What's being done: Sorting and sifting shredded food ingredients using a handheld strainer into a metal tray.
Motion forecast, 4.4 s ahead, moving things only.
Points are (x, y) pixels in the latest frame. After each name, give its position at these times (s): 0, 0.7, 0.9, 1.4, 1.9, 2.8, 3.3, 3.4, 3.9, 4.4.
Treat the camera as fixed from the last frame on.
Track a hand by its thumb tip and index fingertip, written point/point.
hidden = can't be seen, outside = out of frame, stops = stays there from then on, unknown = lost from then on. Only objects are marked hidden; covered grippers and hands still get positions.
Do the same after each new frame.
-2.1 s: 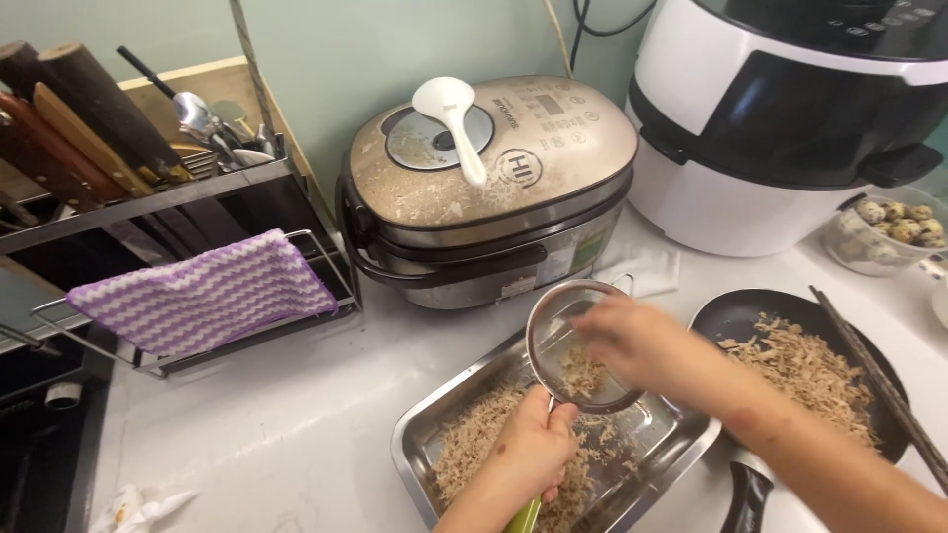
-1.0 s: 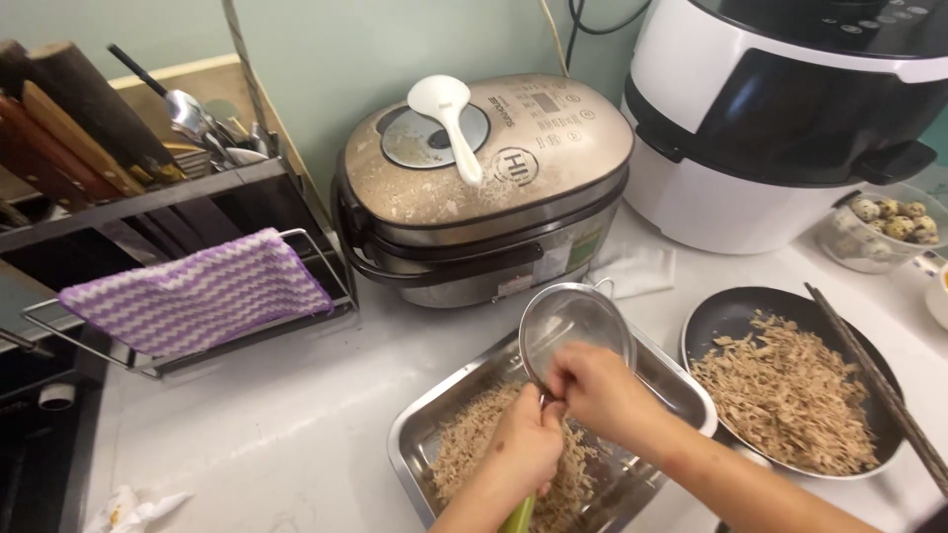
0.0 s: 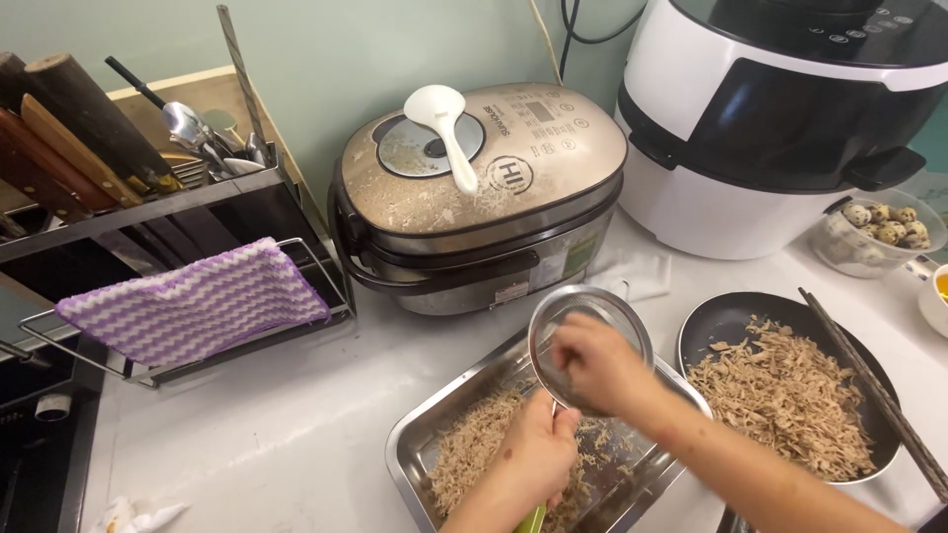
mesh strainer with green handle: (584, 357) (570, 343) (573, 345) (563, 345) (562, 346) (526, 356) (533, 373) (533, 366) (543, 334) (542, 326)
small clump of shredded meat: hidden (560, 377) (562, 357) (548, 357) (546, 368) (508, 391) hidden hidden hidden hidden
left hand: (575, 408)/(571, 414) (560, 398)/(559, 398) (565, 400)/(560, 410) (553, 397)/(551, 404) (553, 402)/(545, 413) (486, 410)/(484, 411) (467, 413)/(461, 397) (467, 405)/(460, 393) (496, 384)/(480, 388) (504, 379)/(484, 384)
right hand: (572, 357)/(566, 356) (575, 370)/(560, 360) (577, 360)/(562, 341) (569, 375)/(565, 371) (568, 376)/(562, 374) (571, 383)/(523, 379) (566, 400)/(542, 377) (566, 421)/(527, 391) (556, 469)/(531, 431) (570, 402)/(558, 396)

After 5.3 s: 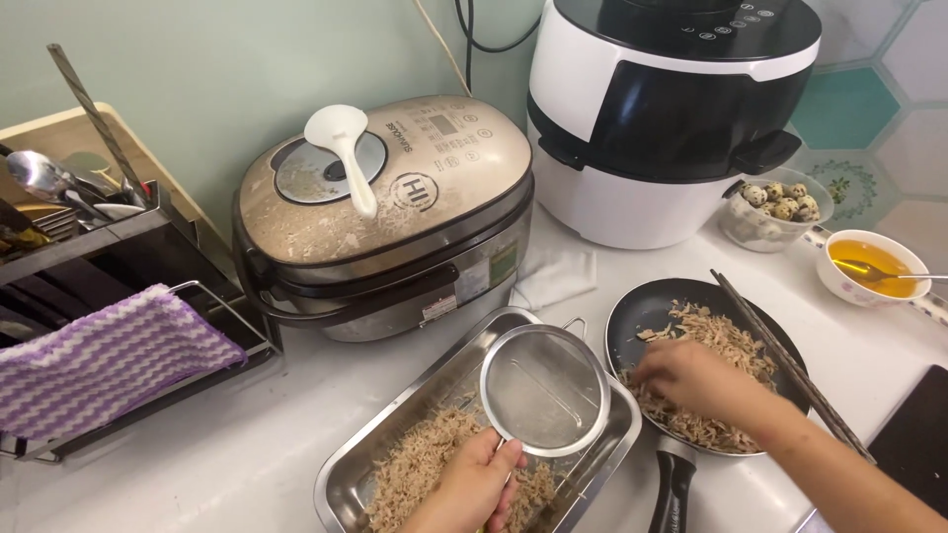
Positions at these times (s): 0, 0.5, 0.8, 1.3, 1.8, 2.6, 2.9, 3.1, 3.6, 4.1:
mesh strainer with green handle: (541, 397) (557, 397) (535, 376) (512, 366) (516, 366) (527, 376) (516, 374) (524, 385) (511, 376) (512, 372)
small clump of shredded meat: (634, 379) (588, 362) (512, 384) (492, 367) (499, 372) (509, 381) (500, 370) (519, 386) (524, 395) (508, 398)
left hand: (518, 444)/(522, 463) (549, 454)/(546, 461) (531, 438)/(528, 441) (512, 424)/(511, 420) (509, 420)/(508, 421) (517, 434)/(517, 436) (508, 432)/(507, 433) (519, 438)/(511, 443) (514, 436)/(515, 430) (509, 430)/(506, 436)
right hand: (646, 385)/(631, 377) (602, 366)/(583, 354) (520, 410)/(509, 384) (509, 403)/(493, 398) (490, 369)/(483, 369) (519, 362)/(509, 363) (511, 409)/(501, 400) (529, 369)/(515, 365) (531, 374)/(524, 378) (517, 410)/(507, 400)

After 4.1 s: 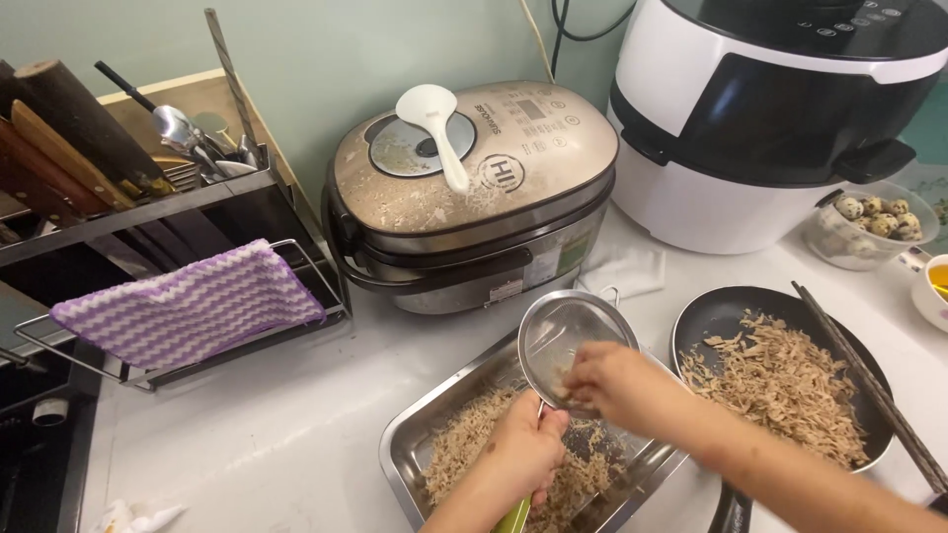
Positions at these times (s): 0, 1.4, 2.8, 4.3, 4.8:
small clump of shredded meat: (566, 383) (570, 358) (579, 372) (551, 365) (541, 363)
right hand: (575, 397)/(565, 386) (581, 334)/(568, 319) (587, 345)/(579, 339) (567, 390)/(552, 384) (566, 387)/(559, 390)

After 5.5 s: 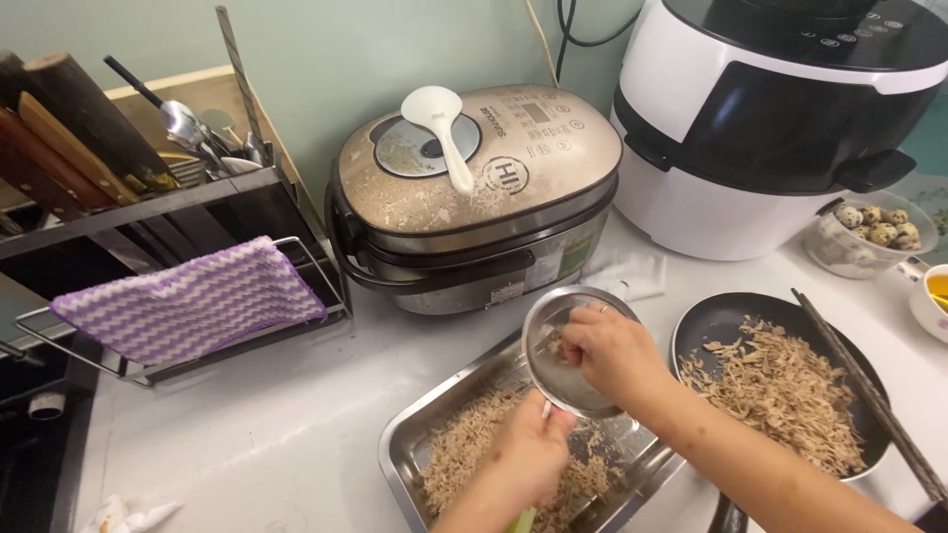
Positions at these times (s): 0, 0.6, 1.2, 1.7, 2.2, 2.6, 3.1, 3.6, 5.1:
small clump of shredded meat: (552, 345) (566, 365) (555, 351) (565, 379) (580, 380) (574, 385) (563, 386) hidden (561, 377)
right hand: (577, 350)/(579, 353) (585, 388)/(586, 386) (568, 380)/(559, 381) (577, 396)/(561, 387) (592, 358)/(588, 351) (583, 353)/(579, 348) (564, 368)/(553, 366) (567, 365)/(567, 366) (562, 341)/(555, 329)

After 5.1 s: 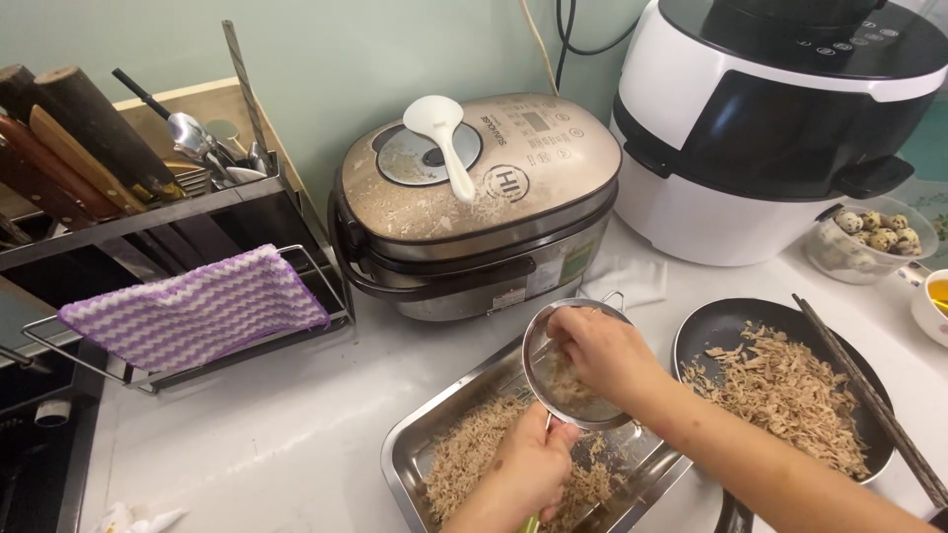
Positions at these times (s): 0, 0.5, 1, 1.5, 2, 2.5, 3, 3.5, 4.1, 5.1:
mesh strainer with green handle: (578, 372) (581, 361) (569, 364) (586, 363) (580, 364) (592, 367) (588, 368) (585, 364) (560, 350) (573, 363)
small clump of shredded meat: (566, 379) (566, 388) (570, 373) (564, 378) (574, 383) (566, 376) (566, 374) (560, 355) (560, 345) (578, 378)
left hand: (577, 429)/(576, 424) (575, 423)/(574, 421) (562, 425)/(558, 433) (578, 420)/(574, 428) (573, 422)/(565, 432) (585, 426)/(575, 435) (578, 420)/(571, 432) (573, 420)/(566, 426) (559, 409)/(556, 416) (570, 422)/(561, 430)
right hand: (566, 343)/(559, 331) (574, 396)/(567, 390) (568, 365)/(549, 334) (569, 373)/(564, 370) (570, 351)/(560, 343) (568, 356)/(560, 355) (581, 358)/(571, 354) (573, 380)/(562, 373) (604, 353)/(593, 349) (569, 352)/(575, 346)

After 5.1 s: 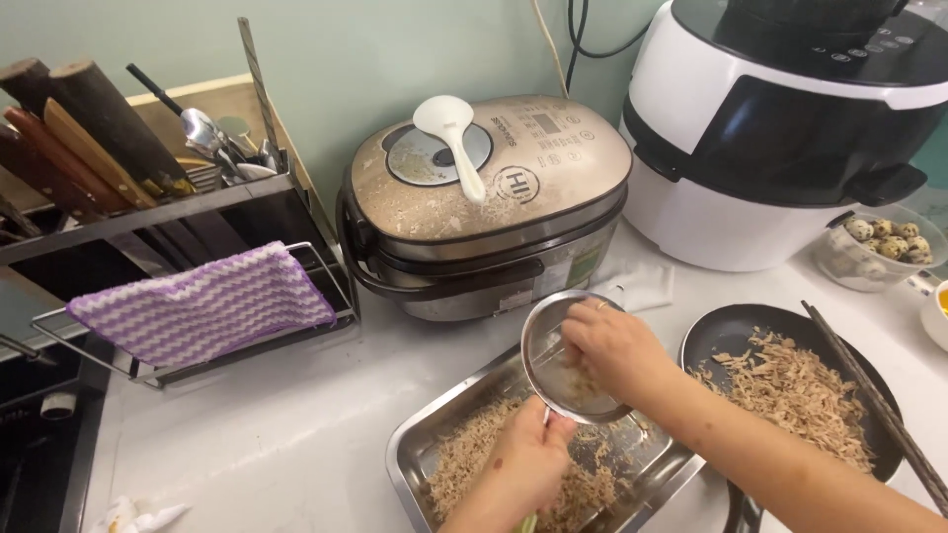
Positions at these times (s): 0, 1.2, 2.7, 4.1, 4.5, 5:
mesh strainer with green handle: (576, 364) (554, 355) (578, 360) (544, 381) (545, 354) (556, 345)
small clump of shredded meat: (581, 379) (553, 367) (556, 382) hidden hidden hidden
left hand: (572, 424)/(564, 431) (551, 416)/(550, 411) (570, 420)/(564, 428) (481, 428)/(477, 416) (500, 410)/(486, 410) (524, 407)/(503, 414)
right hand: (572, 353)/(579, 347) (582, 347)/(568, 337) (574, 375)/(567, 365) (559, 415)/(549, 406) (546, 452)/(535, 432) (568, 409)/(568, 407)

